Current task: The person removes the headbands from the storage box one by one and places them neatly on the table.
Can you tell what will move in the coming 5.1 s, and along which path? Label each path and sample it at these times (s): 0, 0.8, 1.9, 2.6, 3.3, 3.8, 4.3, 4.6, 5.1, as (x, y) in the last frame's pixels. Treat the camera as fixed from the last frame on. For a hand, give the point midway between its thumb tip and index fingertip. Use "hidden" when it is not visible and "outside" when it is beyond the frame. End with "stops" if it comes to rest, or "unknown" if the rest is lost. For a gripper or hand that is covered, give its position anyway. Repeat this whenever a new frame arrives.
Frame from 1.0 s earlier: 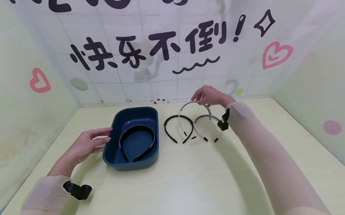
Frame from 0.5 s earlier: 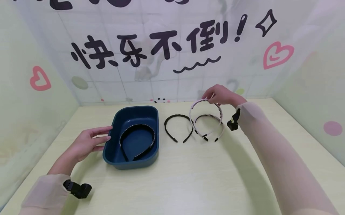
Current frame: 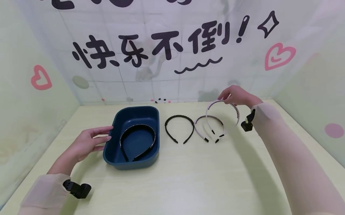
pink toothed headband: (222, 118) (233, 124) (240, 129) stops
right hand: (216, 101) (224, 107) (229, 115) (228, 117) (228, 117) (224, 112) (205, 108) (192, 108) (169, 109)

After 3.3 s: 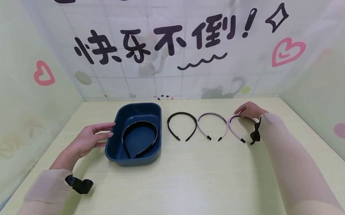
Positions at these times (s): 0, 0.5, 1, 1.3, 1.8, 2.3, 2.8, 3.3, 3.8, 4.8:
right hand: (232, 115) (228, 110) (208, 105) (195, 105) (172, 105) (150, 108) (132, 114) (128, 118) (124, 120) (131, 122)

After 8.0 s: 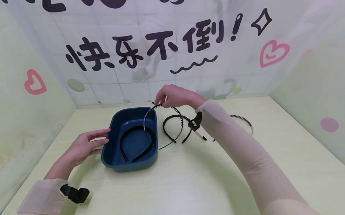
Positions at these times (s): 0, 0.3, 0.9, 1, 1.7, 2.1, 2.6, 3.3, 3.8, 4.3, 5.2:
thin black headband with silver accents: (163, 125) (172, 130) (183, 143) (183, 146) (183, 157) (181, 160) (179, 161) (178, 165) stops
right hand: (154, 105) (161, 108) (170, 122) (169, 125) (167, 137) (166, 140) (163, 144) (162, 146) (160, 145) (156, 138) (139, 127)

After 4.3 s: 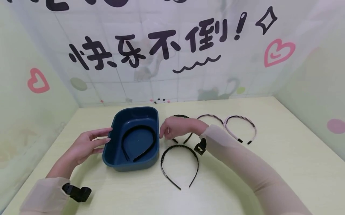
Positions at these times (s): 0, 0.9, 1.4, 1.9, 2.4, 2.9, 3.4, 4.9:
right hand: (158, 137) (141, 127) (131, 122) (125, 124) (122, 127) (117, 131) (125, 129) (128, 124)

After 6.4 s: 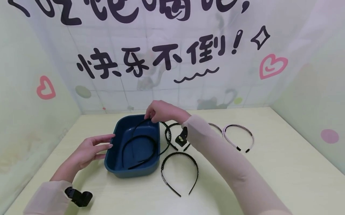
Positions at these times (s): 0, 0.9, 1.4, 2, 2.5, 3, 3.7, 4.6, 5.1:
black toothed headband: (151, 140) (190, 141) (203, 149) (217, 161) (221, 170) (218, 171) stops
right hand: (144, 119) (181, 122) (192, 129) (202, 141) (203, 149) (199, 153) (198, 154) (194, 149) (175, 138)

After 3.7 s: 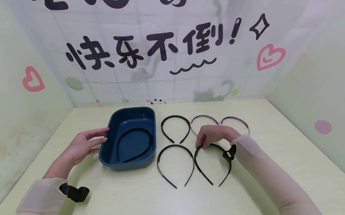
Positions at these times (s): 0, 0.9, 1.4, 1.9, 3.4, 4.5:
right hand: (194, 147) (191, 141) (171, 130) (141, 126) (116, 126) (124, 130)

